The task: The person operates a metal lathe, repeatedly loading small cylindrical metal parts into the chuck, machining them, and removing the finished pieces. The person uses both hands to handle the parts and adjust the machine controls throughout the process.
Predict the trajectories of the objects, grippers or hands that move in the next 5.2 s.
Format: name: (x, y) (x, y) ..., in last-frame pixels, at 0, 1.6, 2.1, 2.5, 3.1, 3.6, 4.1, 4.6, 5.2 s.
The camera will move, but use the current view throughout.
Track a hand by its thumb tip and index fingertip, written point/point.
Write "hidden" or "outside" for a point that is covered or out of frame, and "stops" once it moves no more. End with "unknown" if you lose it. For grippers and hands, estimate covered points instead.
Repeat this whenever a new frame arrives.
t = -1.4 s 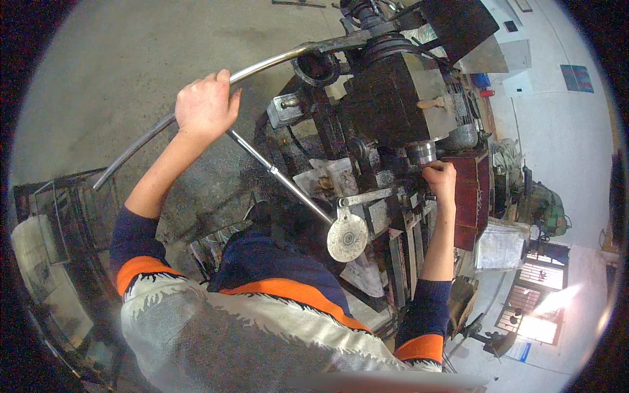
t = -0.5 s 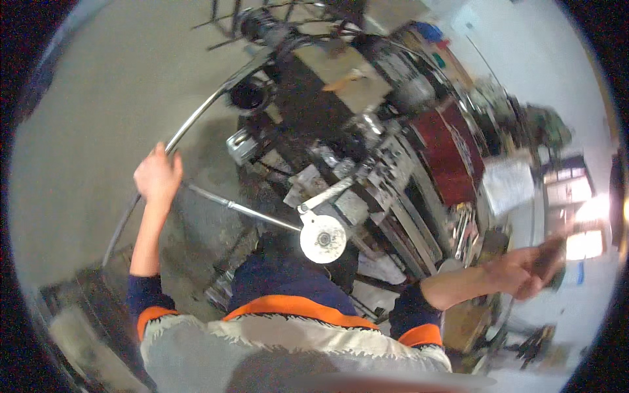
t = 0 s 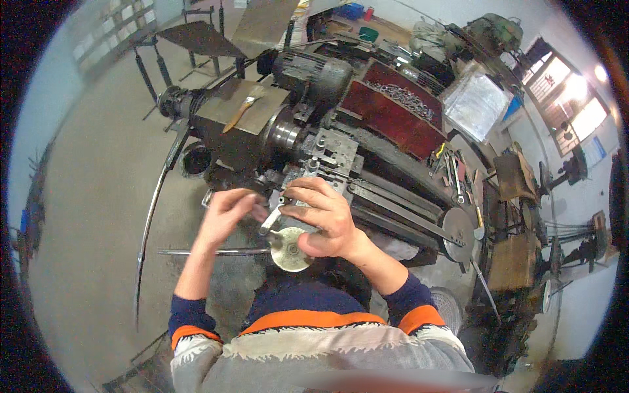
long steel chuck clamping lever: (154, 201) (154, 201) (154, 201) (154, 201) (154, 201) (154, 201) (154, 204) (156, 202) (124, 182)
small cylindrical metal part: (282, 201) hidden hidden hidden hidden (309, 166) (300, 144) (300, 143) (310, 143)
left hand: (253, 196)/(260, 198) (304, 208)/(290, 212) (315, 212)/(300, 215) (317, 214)/(301, 216) (282, 217)/(279, 218) (139, 207)/(137, 202) (160, 229)/(150, 232) (157, 236)/(147, 235) (108, 206)/(108, 206)
right hand: (301, 236)/(286, 208) (298, 229)/(302, 226) (311, 232)/(317, 231) (310, 233)/(316, 232) (293, 239)/(298, 236) (324, 176)/(317, 162) (302, 147)/(307, 144) (301, 145)/(303, 142) (308, 148)/(308, 145)

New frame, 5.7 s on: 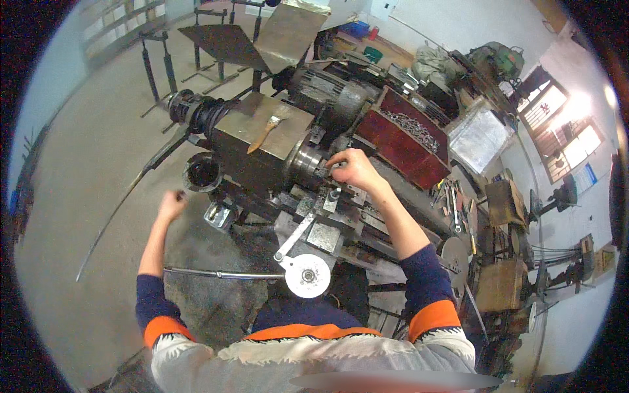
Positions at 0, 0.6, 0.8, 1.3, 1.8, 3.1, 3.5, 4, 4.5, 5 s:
chrome feed lever with white disc: (221, 274) (221, 274) (221, 274) (221, 273) (220, 262) (239, 229) (235, 228) (237, 229) (236, 223) (236, 223)
steel feed lever with dark disc: (472, 305) (472, 305) (479, 314) (462, 321) (455, 324) (457, 326) (458, 324) (476, 304) (480, 310) (480, 310)
lathe carriage with tool block: (337, 201) (337, 201) (337, 201) (343, 196) (332, 193) (335, 180) (328, 179) (346, 182) stops
left hand: (182, 198)/(180, 194) (196, 214)/(196, 208) (174, 235)/(169, 226) (164, 244)/(163, 242) (163, 226)/(162, 223) (206, 183)/(202, 178) (202, 184)/(199, 181) (205, 184)/(202, 185) (213, 214)/(208, 211) (217, 217)/(211, 212)
right hand: (339, 175)/(333, 166) (453, 258)/(454, 249) (467, 290)/(471, 282) (459, 314)/(463, 313) (450, 320)/(454, 319) (453, 318)/(456, 321) (453, 316)/(458, 319) (469, 300)/(476, 298) (441, 309)/(446, 304) (457, 271)/(460, 264)

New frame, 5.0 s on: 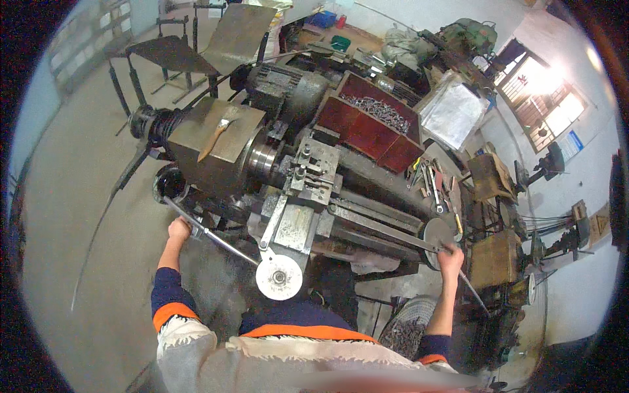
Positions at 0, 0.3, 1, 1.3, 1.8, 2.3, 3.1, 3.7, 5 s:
long steel chuck clamping lever: (108, 203) (108, 203) (136, 225) (138, 214) (143, 213) (143, 213) (143, 213) (143, 213) (104, 200)
small cylindrical metal part: (278, 166) (278, 166) (281, 163) (378, 110) hidden hidden hidden hidden hidden
small cylindrical metal part: hidden hidden hidden hidden hidden (410, 321) (337, 242) (301, 206) (290, 163)
left hand: (191, 226)/(185, 222) (156, 215)/(153, 210) (141, 247)/(130, 251) (141, 234)/(127, 227) (231, 216)/(227, 206) (228, 213)/(226, 206) (327, 237)/(320, 231) (277, 222)/(270, 218) (97, 215)/(94, 207)
right hand: (442, 253)/(444, 245) (354, 187)/(353, 169) (289, 170)/(293, 162) (372, 134)/(372, 118) (429, 253)/(435, 243) (411, 325)/(414, 324) (358, 272)/(355, 248) (315, 226)/(305, 215) (298, 178)/(290, 164)

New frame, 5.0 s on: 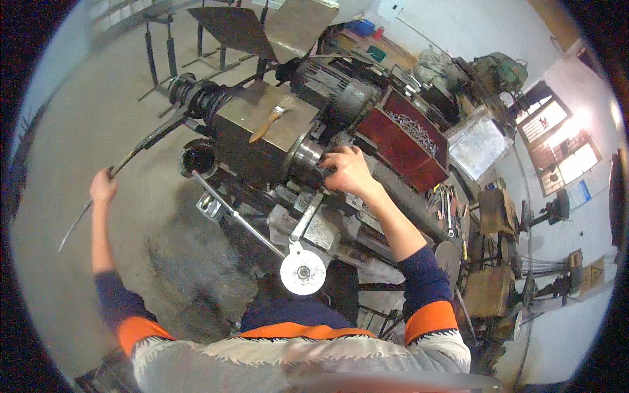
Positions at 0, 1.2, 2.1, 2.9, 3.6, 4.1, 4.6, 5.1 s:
chrome feed lever with white disc: (236, 216) (226, 220) (230, 219) (208, 265) (211, 263) (217, 270) stops
steel feed lever with dark disc: (465, 312) (455, 317) (440, 332) (446, 330) (453, 323) (465, 313) stops
lathe carriage with tool block: (336, 196) (344, 178) (350, 179) (346, 194) (349, 193) (340, 195) stops
left hand: (112, 178)/(110, 169) (193, 167)/(190, 172) (199, 167)/(192, 164) (153, 246)/(149, 244) (150, 246)/(145, 244) (178, 208)/(173, 205) (206, 203)/(200, 201) (182, 187)/(178, 181)
right hand: (335, 180)/(329, 165) (448, 313)/(453, 313) (435, 325)/(439, 327) (442, 324)/(445, 328) (449, 316)/(452, 320) (445, 309)/(459, 304) (425, 311)/(429, 307) (401, 197)/(398, 183)

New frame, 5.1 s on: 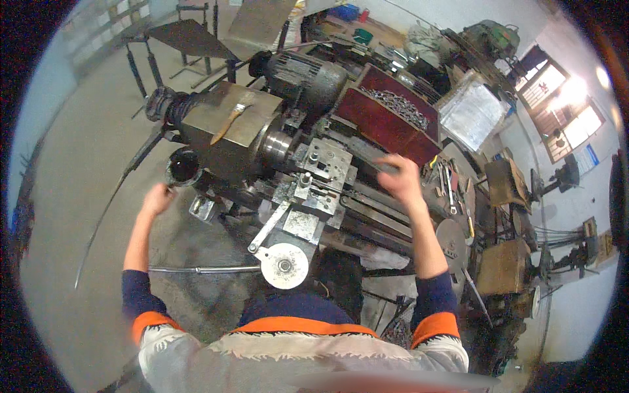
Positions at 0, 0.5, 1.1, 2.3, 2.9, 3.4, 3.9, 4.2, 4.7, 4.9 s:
long steel chuck clamping lever: (116, 192) (134, 210) (135, 227) (139, 218) (110, 188) (118, 191) stops
chrome feed lever with white disc: (203, 269) (203, 269) (203, 269) (203, 269) (203, 269) (203, 269) (203, 269) (201, 270) (197, 261) (198, 255)
steel feed lever with dark disc: (478, 298) (478, 298) (478, 298) (478, 298) (478, 298) (478, 298) (479, 298) (474, 296) (451, 309) (451, 311)
small cylindrical metal part: (293, 152) (289, 149) (271, 165) (291, 154) stops
left hand: (170, 195)/(166, 190) (133, 228)/(126, 240) (261, 159)/(272, 173) (145, 247)/(136, 251) (96, 211)/(95, 207) (197, 211)/(191, 206) (168, 221)/(165, 212) (153, 246)/(152, 245) (146, 230)/(147, 228) (147, 223)/(147, 220)
right hand: (383, 177)/(379, 162) (292, 153)/(294, 148) (297, 191)/(280, 175) (296, 158)/(297, 155) (300, 158)/(299, 152) (402, 200)/(400, 187) (462, 269)/(469, 263) (466, 290)/(470, 287) (446, 305)/(451, 305) (446, 305)/(450, 306)

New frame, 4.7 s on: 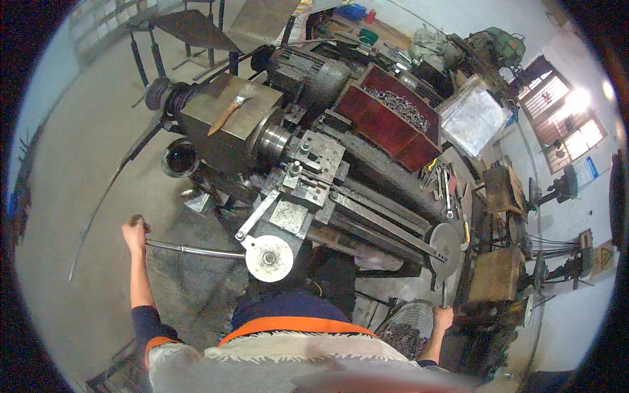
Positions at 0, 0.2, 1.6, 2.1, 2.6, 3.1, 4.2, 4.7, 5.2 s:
long steel chuck clamping lever: (110, 185) (110, 185) (110, 185) (110, 185) (110, 185) (110, 185) (139, 195) (146, 175) (140, 175)
chrome feed lever with white disc: (190, 250) (190, 244) (210, 210) stops
steel feed lever with dark disc: (443, 314) (443, 316) (446, 317) (469, 302) stops
lathe carriage with tool block: (310, 172) (312, 171) (311, 160) (324, 161) stops
small cylindrical metal part: (289, 147) (289, 147) (289, 147) (289, 147) (289, 147) (289, 147) (293, 148) (379, 152) hidden
left hand: (141, 217)/(142, 215) (142, 210)/(143, 207) (181, 159)/(178, 155) (182, 161)/(179, 157) (193, 198)/(187, 196) (192, 201)/(190, 197) (140, 217)/(129, 223) (145, 196)/(142, 198) (144, 188)/(141, 191)
right hand: (439, 310)/(444, 310) (438, 310)/(443, 311) (442, 308)/(447, 311) (458, 294)/(467, 292) (419, 301)/(428, 295) (440, 260)/(444, 249) (301, 160)/(301, 150) (382, 180)/(378, 157) (406, 222)/(409, 205)

